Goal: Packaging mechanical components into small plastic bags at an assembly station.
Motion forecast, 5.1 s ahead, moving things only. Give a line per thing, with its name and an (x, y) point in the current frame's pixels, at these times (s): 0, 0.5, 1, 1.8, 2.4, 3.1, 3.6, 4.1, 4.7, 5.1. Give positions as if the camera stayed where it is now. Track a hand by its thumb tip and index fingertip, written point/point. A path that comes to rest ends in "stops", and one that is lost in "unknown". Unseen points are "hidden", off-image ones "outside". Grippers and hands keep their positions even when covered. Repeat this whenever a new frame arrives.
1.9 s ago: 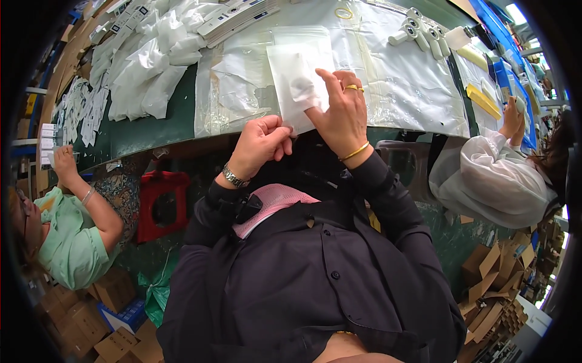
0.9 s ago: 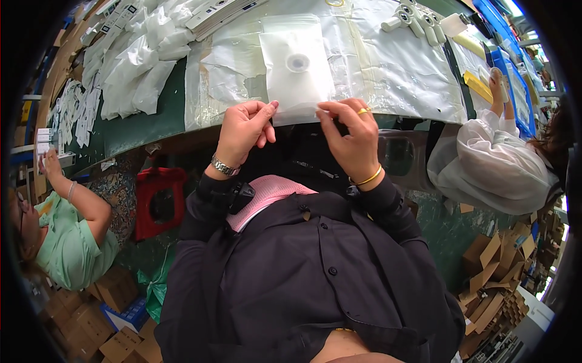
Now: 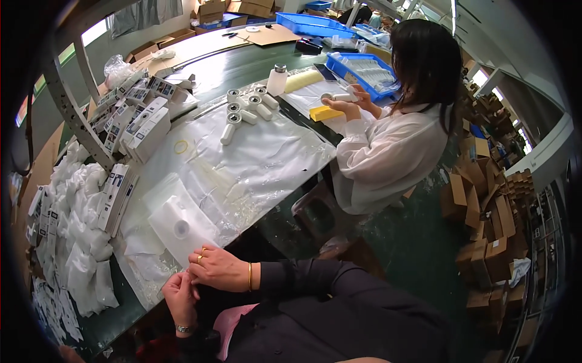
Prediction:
white handheld mini fan: (179, 226) (179, 229) (183, 228) (185, 235) (184, 234) (182, 236) (179, 242) (174, 243) hidden hidden
frosted plastic bag: (184, 231) (184, 234) (187, 245) (184, 242) (180, 235) (178, 234) (176, 235) (173, 236) (114, 271) (93, 295)
left hand: (185, 270)/(193, 277) (181, 271)/(189, 281) (184, 282)/(189, 288) (188, 265)/(186, 262) (174, 247)/(177, 254) (169, 252)/(170, 263) (187, 250)/(171, 240) (178, 251)/(160, 237) (121, 287)/(113, 282) (110, 304)/(100, 310)
right hand: (196, 282)/(199, 272) (198, 289)/(199, 279) (247, 220)/(250, 212) (211, 249)/(201, 247) (195, 222)/(201, 221) (194, 229)/(203, 232) (191, 235)/(200, 235) (192, 233)/(199, 233) (194, 232)/(202, 232) (201, 225)/(208, 226)

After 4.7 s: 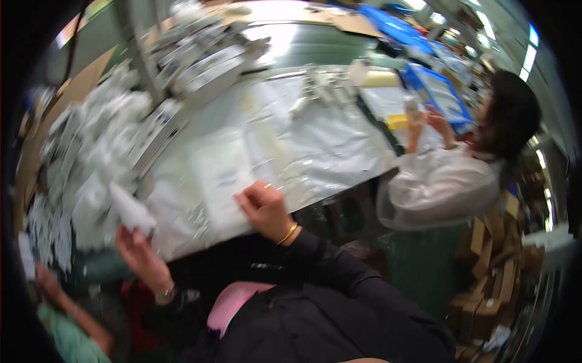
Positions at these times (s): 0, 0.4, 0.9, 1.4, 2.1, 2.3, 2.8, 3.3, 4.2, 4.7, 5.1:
frosted plastic bag: (133, 210) (99, 228) (100, 257) (106, 241) (105, 256) stops
white handheld mini fan: hidden hidden (337, 119) (337, 119) (337, 119) (337, 119) (337, 119) (309, 146) (249, 216) (252, 217) (255, 221)
left hand: (134, 229)/(126, 219) (115, 242)/(100, 244) (101, 257)/(93, 261) (111, 242)/(91, 243) (172, 223)/(162, 211) (179, 223)/(172, 213) (181, 223)/(179, 217) (181, 225)/(180, 219) (230, 222)/(228, 212) (235, 212)/(230, 212) (228, 207)/(224, 207)
right hand: (240, 195)/(248, 197) (250, 190)/(258, 194) (238, 199)/(246, 202) (235, 203)/(244, 206) (235, 199)/(243, 203) (241, 195)/(246, 198) (321, 116)/(333, 114) (297, 139)/(310, 135) (256, 234)/(265, 206) (260, 236)/(270, 210) (263, 240)/(272, 216)

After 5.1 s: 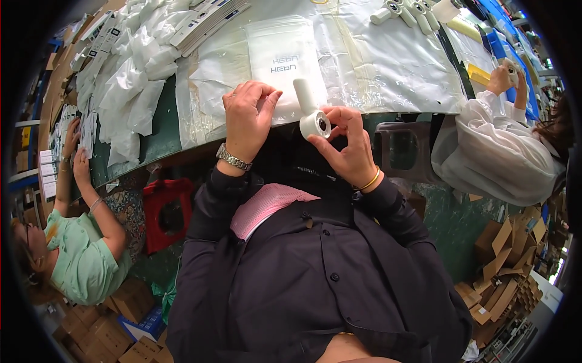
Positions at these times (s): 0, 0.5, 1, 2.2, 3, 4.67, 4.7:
white handheld mini fan: (310, 111) (296, 133) (304, 122) (281, 62) (280, 63) (274, 71) (273, 73)
frosted plastic bag: (285, 71) (286, 71) (287, 76) (278, 78) (283, 82) (269, 78) (268, 80)
left hand: (279, 95)/(274, 96) (283, 94)/(277, 92) (286, 109)/(283, 97) (276, 127)/(272, 138) (259, 113)/(261, 128) (244, 119)/(245, 134) (243, 119)/(244, 135)
right hand: (312, 138)/(330, 112) (301, 157)/(309, 117) (298, 140)/(303, 100) (308, 92)/(301, 60) (304, 126)/(305, 121) (254, 141)/(260, 132) (253, 144)/(259, 135)

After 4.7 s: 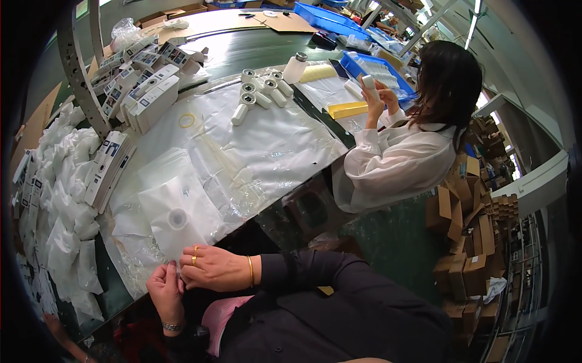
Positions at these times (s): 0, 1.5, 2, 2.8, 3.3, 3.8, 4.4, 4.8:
white handheld mini fan: (176, 216) (177, 225) (174, 226) (169, 228) (172, 230) hidden hidden hidden
frosted plastic bag: (175, 222) (172, 247) (170, 219) (168, 221) (172, 222) (101, 242) (59, 236) (67, 243)
left hand: (170, 261)/(177, 274) (176, 263)/(177, 259) (157, 236)/(157, 247) (152, 235)/(148, 244) (180, 236)/(157, 223) (117, 246)/(104, 239) (55, 239)/(46, 238) (115, 240)/(112, 241)
right hand: (188, 281)/(189, 272) (209, 249)/(200, 248) (190, 222)/(205, 227) (187, 227)/(201, 231) (197, 214)/(197, 208) (200, 209)/(200, 206) (200, 212)/(201, 211) (199, 211)/(199, 206)

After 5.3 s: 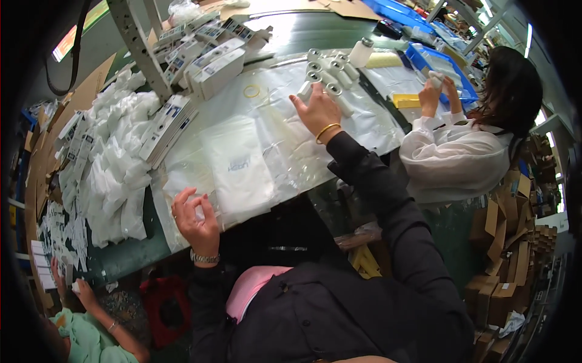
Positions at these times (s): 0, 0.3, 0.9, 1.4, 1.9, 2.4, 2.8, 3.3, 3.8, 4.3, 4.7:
white handheld mini fan: (308, 85) (306, 87) (284, 106) (243, 224) (246, 201) (269, 194) (277, 205) (276, 223) (275, 220) (281, 201) (272, 225)
left hand: (202, 199)/(200, 203) (200, 203)/(199, 206) (200, 201)/(198, 202) (224, 209)/(247, 214) (239, 213)/(234, 187) (233, 216)/(232, 198) (237, 211)/(236, 197) (257, 221)/(253, 188) (249, 226)/(256, 206) (245, 241)/(245, 219) (248, 211)/(239, 186)
right hand: (287, 99)/(302, 91) (287, 101)/(297, 91) (294, 109)/(299, 106) (249, 199)/(246, 193) (255, 239)/(247, 210) (273, 220)/(267, 193) (283, 229)/(279, 202) (294, 252)/(280, 220) (292, 248)/(279, 220) (291, 230)/(288, 193) (291, 250)/(277, 217)

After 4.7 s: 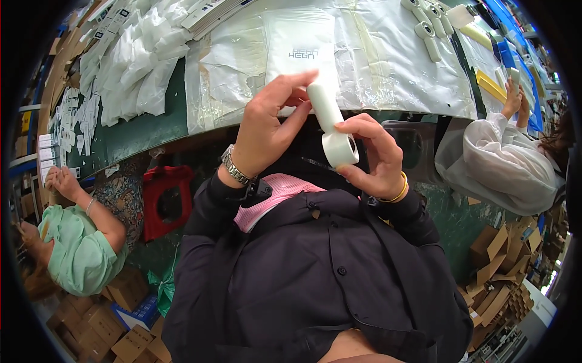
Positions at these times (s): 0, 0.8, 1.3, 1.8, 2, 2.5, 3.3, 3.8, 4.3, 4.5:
white handheld mini fan: (332, 127) (325, 94) (330, 93) (320, 111) (316, 120) (317, 106) (290, 82) (307, 48) (282, 52) (298, 52)
frosted plastic bag: (301, 57) (301, 57) (302, 59) (304, 57) (306, 58) (305, 57) (289, 58) (290, 50) (273, 51) (290, 55)
left hand: (307, 102)/(308, 69) (283, 126)/(278, 119) (303, 100)/(301, 89) (296, 81)/(293, 78) (298, 80)/(296, 76) (302, 96)/(300, 76) (268, 100)/(265, 71) (261, 94)/(255, 65) (253, 92)/(249, 94) (267, 90)/(262, 95)
right hand: (339, 165)/(341, 120) (325, 126)/(332, 89) (329, 118)/(337, 86) (325, 139)/(323, 108) (322, 148)/(314, 115) (313, 125)/(319, 82) (287, 100)/(308, 86) (305, 57)/(315, 47) (305, 84)/(308, 82) (320, 87)/(322, 78)

